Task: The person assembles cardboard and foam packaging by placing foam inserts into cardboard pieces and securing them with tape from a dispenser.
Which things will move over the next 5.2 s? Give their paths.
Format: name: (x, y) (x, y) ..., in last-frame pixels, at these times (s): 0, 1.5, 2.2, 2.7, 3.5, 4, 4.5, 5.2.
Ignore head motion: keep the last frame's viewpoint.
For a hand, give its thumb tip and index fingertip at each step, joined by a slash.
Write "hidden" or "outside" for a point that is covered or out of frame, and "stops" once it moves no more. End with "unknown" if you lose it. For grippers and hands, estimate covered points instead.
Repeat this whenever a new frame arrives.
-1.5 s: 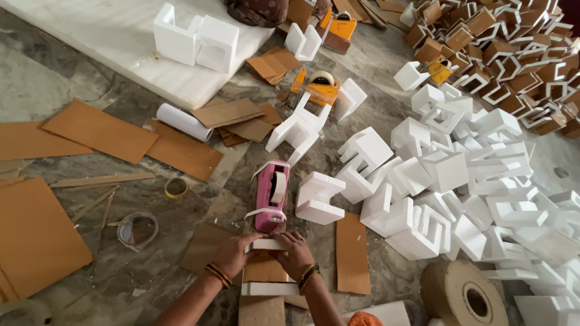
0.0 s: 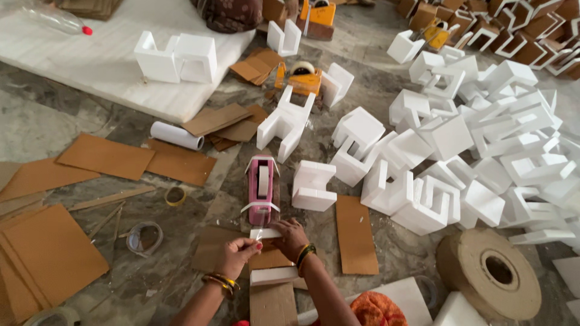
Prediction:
U-shaped white foam with cardboard covering: (271, 256) (271, 261) (271, 265) (274, 275) (256, 273) (279, 248) (290, 258) (267, 281)
left hand: (260, 243)/(259, 244) (261, 251)/(254, 235) (263, 231)/(257, 235) (263, 240)/(256, 238) (239, 262)/(241, 254) (222, 237)/(220, 211) (258, 254)/(266, 238) (254, 258)/(253, 239)
right hand: (272, 242)/(269, 225) (274, 247)/(272, 231) (272, 254)/(270, 235) (272, 259)/(270, 240) (262, 270)/(268, 231) (297, 245)/(297, 232) (310, 243)/(308, 224) (274, 255)/(276, 230)

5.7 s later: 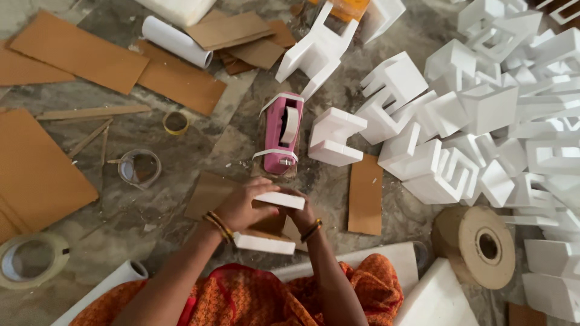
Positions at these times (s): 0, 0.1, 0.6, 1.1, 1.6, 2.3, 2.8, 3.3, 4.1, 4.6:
U-shaped white foam with cardboard covering: (269, 221) (266, 216) (265, 209) (267, 215) (266, 212) (261, 224) (261, 226) (260, 228) (275, 222) (274, 224)
left hand: (271, 214)/(272, 181) (268, 202)/(270, 184) (263, 193)/(267, 178) (257, 194)/(264, 184) (260, 192)/(266, 179) (272, 213)/(262, 191) (275, 210)/(266, 194) (268, 214)/(266, 195) (252, 204)/(256, 192) (264, 156)/(256, 158)
right hand: (277, 204)/(276, 191) (273, 199)/(273, 186) (302, 190)/(300, 176) (289, 167)/(288, 168) (279, 199)/(276, 204) (267, 211)/(278, 197) (277, 176)/(274, 175) (273, 196)/(271, 195) (293, 211)/(296, 190) (277, 211)/(278, 193)

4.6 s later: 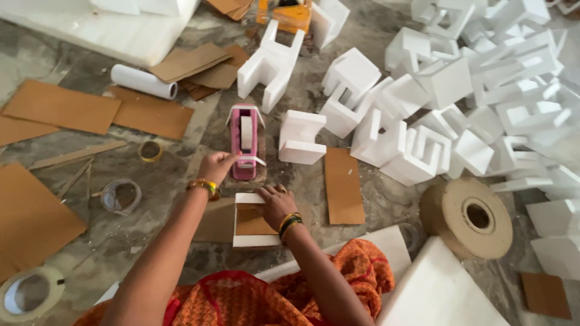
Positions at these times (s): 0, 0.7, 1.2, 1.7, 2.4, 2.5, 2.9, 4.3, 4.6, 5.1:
U-shaped white foam with cardboard covering: (256, 220) (257, 219) (256, 220) (257, 221) (251, 232) (242, 230) (250, 208) (253, 204) (249, 202) (258, 201)
left hand: (241, 158)/(236, 161) (246, 214)/(237, 204) (241, 209)/(233, 194) (249, 173)/(246, 181) (237, 193)/(230, 190) (226, 193)/(221, 197) (242, 212)/(220, 191) (238, 204)/(230, 180) stops
right hand: (257, 207)/(257, 191) (255, 207)/(257, 189) (259, 209)/(256, 191) (259, 209)/(255, 193) (259, 222)/(256, 206) (260, 223)/(262, 208) (267, 230)/(281, 217) (262, 154)/(261, 156) (263, 185)/(261, 188) (256, 199)/(253, 195)

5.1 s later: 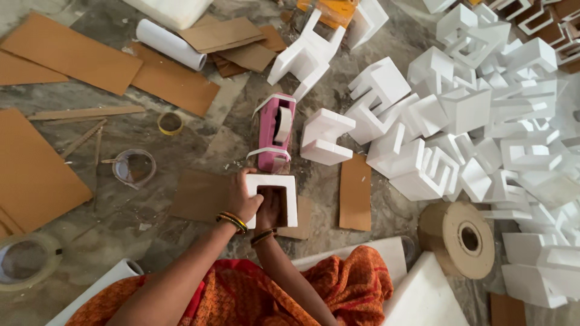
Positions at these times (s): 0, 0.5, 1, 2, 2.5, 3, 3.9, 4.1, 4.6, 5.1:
U-shaped white foam with cardboard covering: (272, 195) (273, 194) (266, 204) (276, 219) (287, 210) (303, 207) (305, 215) (327, 200) hidden hidden
U-shaped white foam insert: (326, 137) (326, 137) (326, 137) (326, 137) (326, 137) (326, 137) (326, 137) (326, 137) (326, 137) (317, 167)
left hand: (257, 194)/(252, 169) (259, 195)/(252, 167) (258, 197)/(256, 178) (271, 210)/(273, 197) (278, 217)/(289, 203) (283, 195)/(277, 180) (285, 198)/(282, 188) (275, 192)/(276, 187) (264, 173)/(264, 167) (210, 151)/(218, 155)
right hand: (266, 192)/(263, 187) (261, 225)/(264, 209) (283, 201)/(283, 182) (283, 194)/(279, 187) (295, 195)/(304, 182) (338, 204)/(317, 188) (306, 203)/(304, 200) (343, 195)/(345, 196) (398, 206)/(410, 203) (317, 179)/(324, 165)

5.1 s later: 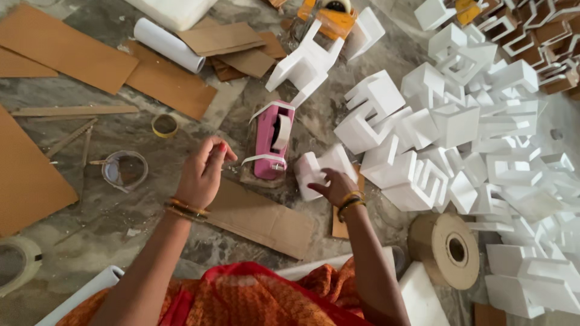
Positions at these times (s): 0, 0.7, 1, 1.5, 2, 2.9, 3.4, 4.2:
U-shaped white foam insert: (322, 170) (308, 221) (302, 224) (280, 211) (281, 207) (288, 208) (300, 203) (290, 206)
long tan cardboard strip: (254, 219) (253, 203) (253, 200) (245, 195) (242, 195) (255, 200) (254, 196) (260, 203)
left hand: (224, 148)/(230, 152) (220, 179)/(212, 168) (232, 174)/(216, 155) (240, 180)/(231, 176) (232, 176)/(226, 175) (266, 203)/(255, 193) (258, 193)/(250, 193) (263, 196)/(253, 200)
right hand: (321, 182)/(328, 168) (330, 218)/(343, 190) (321, 226)/(334, 196) (301, 214)/(314, 183) (304, 211)/(316, 182) (308, 203)/(320, 188) (305, 209)/(325, 189) (298, 213)/(318, 190)

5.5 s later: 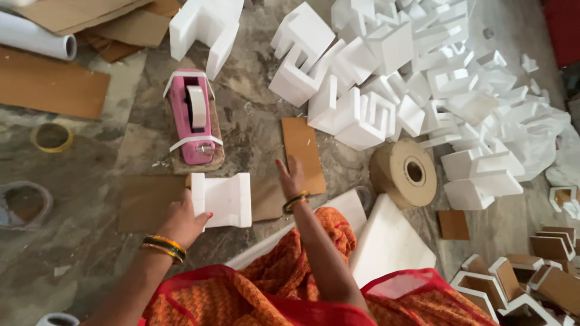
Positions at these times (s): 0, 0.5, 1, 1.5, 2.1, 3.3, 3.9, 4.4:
U-shaped white foam insert: (221, 200) (215, 202) (201, 206) (236, 183) (183, 189) (214, 201) (211, 194) (206, 201)
long tan cardboard strip: (263, 199) (260, 203) (236, 218) hidden hidden (224, 180) (243, 204) (245, 204)
short brown cardboard strip: (304, 155) (288, 157) (303, 154) (198, 204) (224, 205) (218, 207) (210, 198) (202, 207)
short brown cardboard strip: hidden hidden (258, 181) (258, 181) (258, 181) (258, 181) (258, 181) (299, 161)
left hand: (210, 214)/(189, 199) (198, 210)/(182, 193) (176, 213)/(164, 197) (189, 212)/(182, 200) (194, 205)/(179, 195) (195, 210)/(174, 185) (192, 205)/(171, 186) (182, 205)/(168, 188)
right hand: (277, 162)/(287, 155) (284, 177)/(312, 154) (290, 176)/(306, 155) (212, 247)/(199, 204) (197, 229)/(190, 202) (192, 201)/(190, 183) (218, 224)/(212, 205) (273, 187)/(274, 173)

